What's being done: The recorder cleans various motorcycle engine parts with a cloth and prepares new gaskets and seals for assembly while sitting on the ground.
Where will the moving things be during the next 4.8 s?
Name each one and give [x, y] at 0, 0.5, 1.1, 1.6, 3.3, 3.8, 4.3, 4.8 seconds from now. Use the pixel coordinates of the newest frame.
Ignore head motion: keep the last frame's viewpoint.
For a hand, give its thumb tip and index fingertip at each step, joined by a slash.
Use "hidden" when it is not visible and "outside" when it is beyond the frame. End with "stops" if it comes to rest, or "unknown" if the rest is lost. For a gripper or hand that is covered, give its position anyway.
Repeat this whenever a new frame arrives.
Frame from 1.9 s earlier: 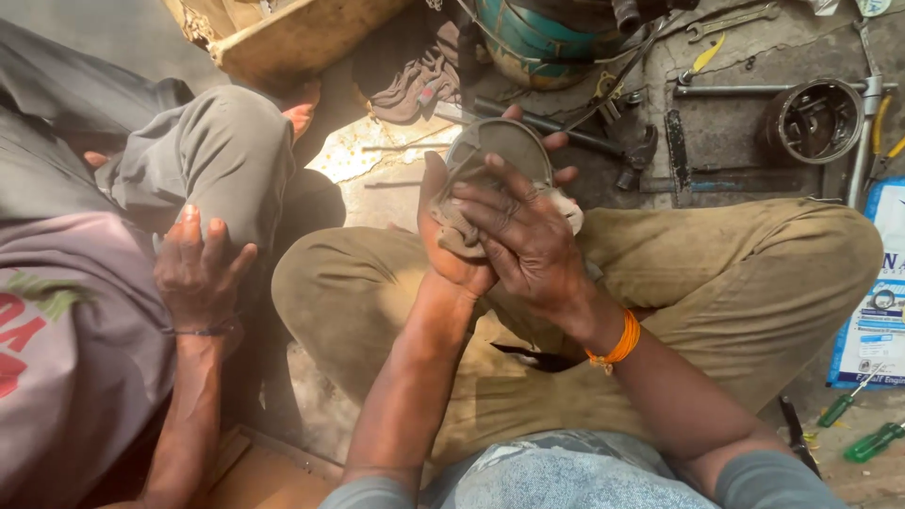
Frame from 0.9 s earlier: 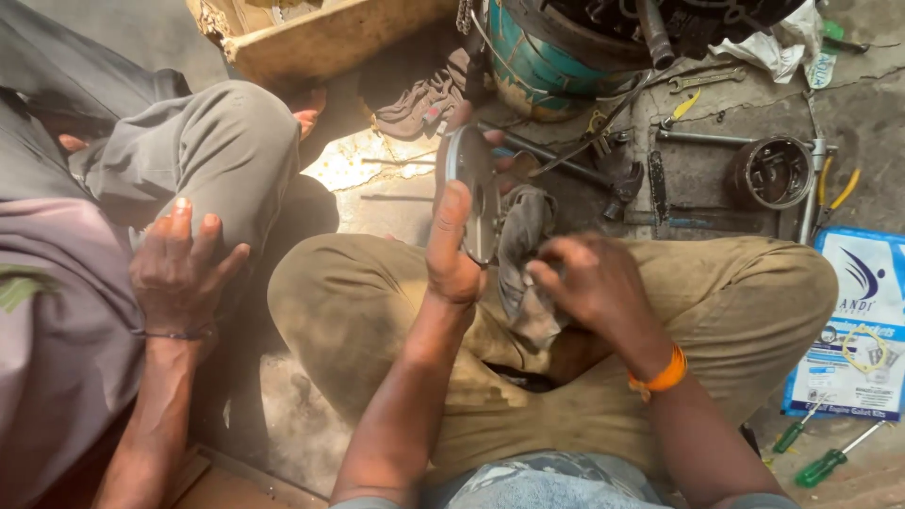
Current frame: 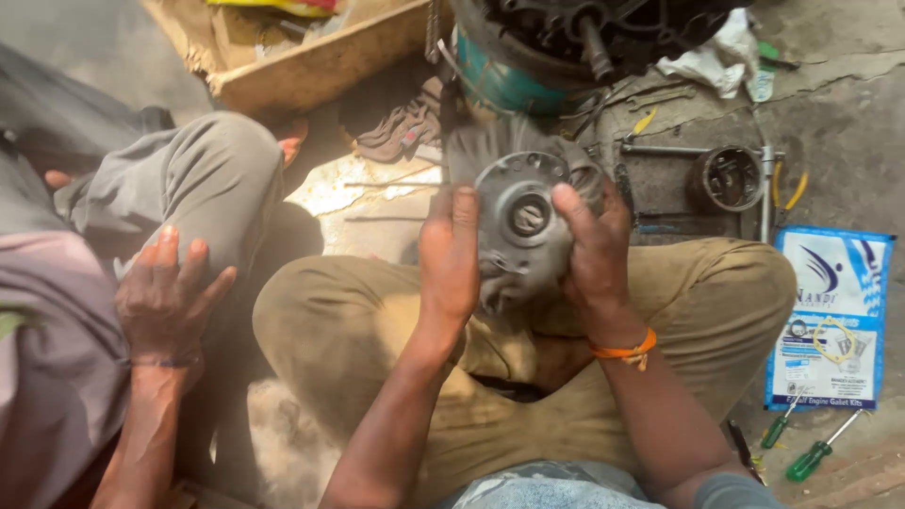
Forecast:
round metal engine cover: [526, 212] [541, 236] [552, 224] [552, 252] [751, 203] [811, 270] [690, 312] [749, 201]
grey cleaning rag: [512, 276] [549, 304] [400, 237] [446, 228] [373, 213] [393, 218] [450, 274] [506, 282]
left hand: [469, 193]/[471, 175] [532, 244]/[530, 225] [393, 190]/[426, 180] [517, 209]/[514, 207] [311, 237]/[318, 249] [422, 208]/[421, 186] [511, 307]/[503, 318] [433, 151]/[397, 111]
right hand: [559, 190]/[555, 157] [615, 168]/[602, 144] [576, 192]/[564, 188] [565, 206]/[548, 214] [797, 198]/[801, 172] [834, 278]/[839, 271] [694, 314]/[699, 300] [697, 219]/[694, 184]

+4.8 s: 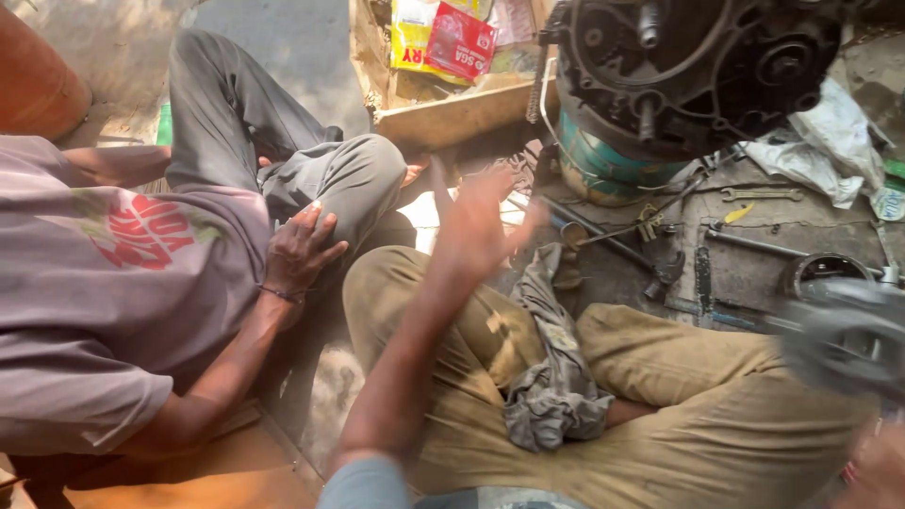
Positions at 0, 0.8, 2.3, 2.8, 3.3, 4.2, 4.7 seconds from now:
round metal engine cover: [848, 339] [543, 276] [557, 292] stops
yellow plastic packet: [420, 35] [423, 1] hidden hidden hidden [528, 63] [516, 42]
red SGA parts packet: [461, 42] [461, 42] hidden hidden hidden [526, 40] [526, 40]
left hand: [534, 209]/[515, 171] [446, 31]/[398, 6] unknown
right hand: [782, 341]/[788, 306] [555, 250]/[561, 250] [572, 265]/[573, 264] [573, 264]/[574, 264] [572, 262]/[572, 262] stops

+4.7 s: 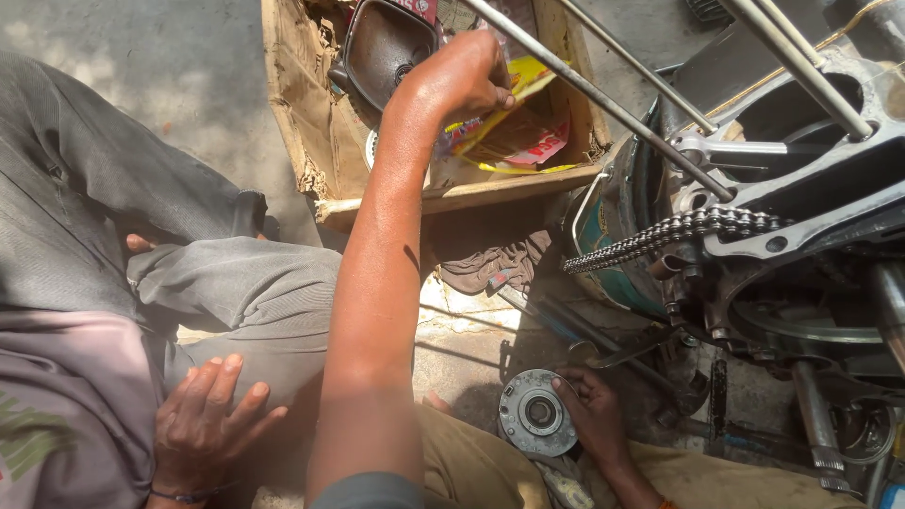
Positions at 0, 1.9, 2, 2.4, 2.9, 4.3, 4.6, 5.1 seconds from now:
yellow plastic packet: [506, 102] [574, 456] [576, 445] [587, 458] [591, 432] [583, 403] [565, 402] [552, 414]
clear plastic gasket bag: hidden hidden hidden hidden hidden outside outside [597, 478]
left hand: [507, 106]/[492, 78] [520, 434]/[540, 410] [326, 384]/[328, 369] [277, 396]/[280, 369] [274, 392]/[278, 365] [277, 416]/[264, 376] [261, 410]/[253, 375] [265, 389]/[265, 360]
right hand: [557, 384]/[555, 374] outside outside outside [578, 477]/[576, 466] outside outside [648, 507]/outside

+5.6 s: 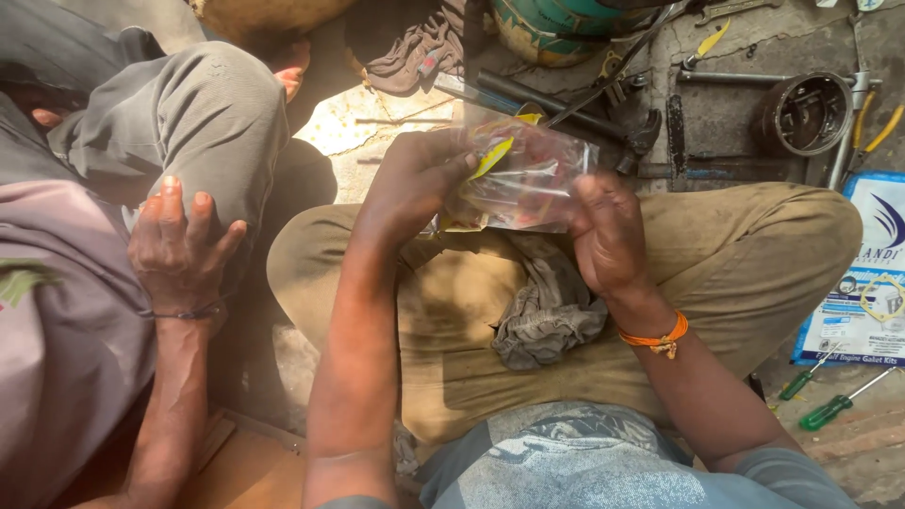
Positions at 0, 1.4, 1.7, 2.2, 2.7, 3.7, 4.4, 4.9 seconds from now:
yellow plastic packet: [488, 167] [500, 168] [505, 172] [538, 166] [537, 154] [509, 99] [432, 94] [407, 38]
clear plastic gasket bag: [534, 178] [558, 179] [552, 199] [628, 212] [599, 210] hidden hidden hidden
left hand: [227, 220]/[199, 190] [226, 221]/[202, 190] [222, 220]/[199, 188] [233, 223]/[202, 194] [235, 224]/[199, 195] [235, 216]/[216, 193] [236, 202]/[223, 183] [267, 199]/[242, 172]
right hand: [582, 182]/[562, 176] [625, 180]/[611, 174] [566, 204]/[567, 178] [638, 210]/[669, 163] [607, 201]/[625, 158] [497, 206]/[542, 82] [410, 88]/[410, 89] outside

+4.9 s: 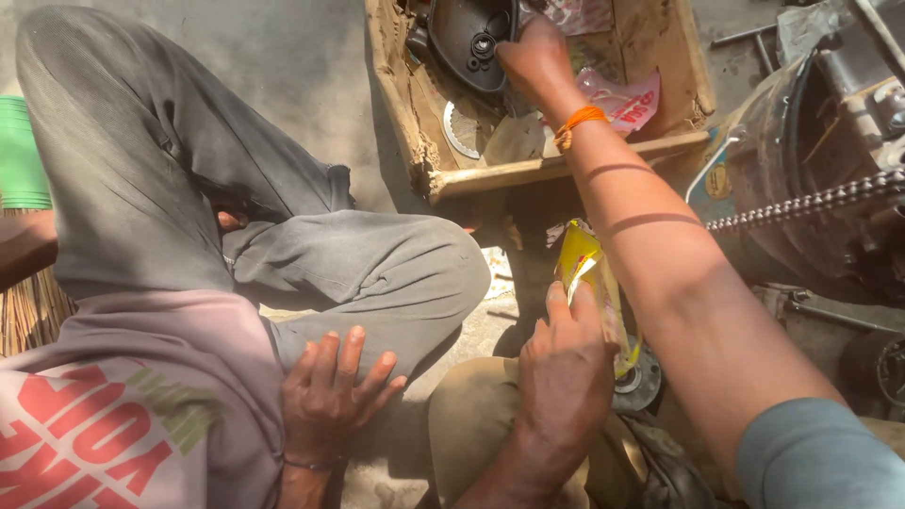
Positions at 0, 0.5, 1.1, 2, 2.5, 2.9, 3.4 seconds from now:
yellow plastic packet: [585, 276] [574, 278] [580, 294] [581, 287] [591, 315] [609, 330] [600, 318]
black plastic tray: [471, 40] [515, 15] [699, 288] [714, 330] [675, 354] [676, 364] [690, 361]
black rubber O-rings: [479, 51] [510, 12] [691, 322] [728, 381] hidden hidden hidden
left hand: [391, 373]/[384, 347] [390, 372]/[383, 343] [396, 380]/[386, 352] [382, 382]/[360, 354] [384, 387]/[362, 353] [378, 383]/[361, 348] [367, 376]/[364, 346]
right hand: [506, 44]/[525, 38] [528, 30]/[543, 21] [667, 351]/[702, 312] [674, 384]/[733, 357] [670, 387]/[703, 386] [678, 393]/[722, 414] [678, 386]/[738, 388]

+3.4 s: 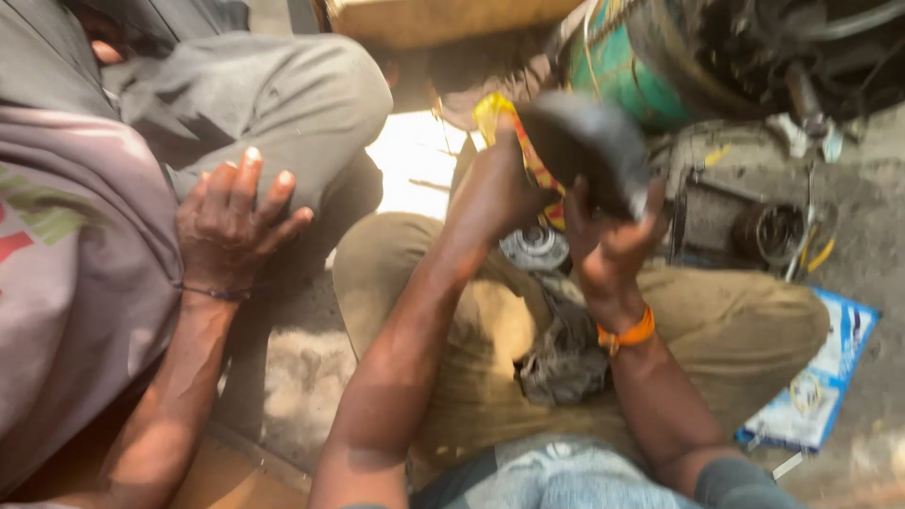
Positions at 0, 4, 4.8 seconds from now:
yellow plastic packet: [516, 144] [497, 63] outside
black plastic tray: [587, 148] outside outside
left hand: [287, 207]/[281, 175] [347, 200]/[328, 153] outside

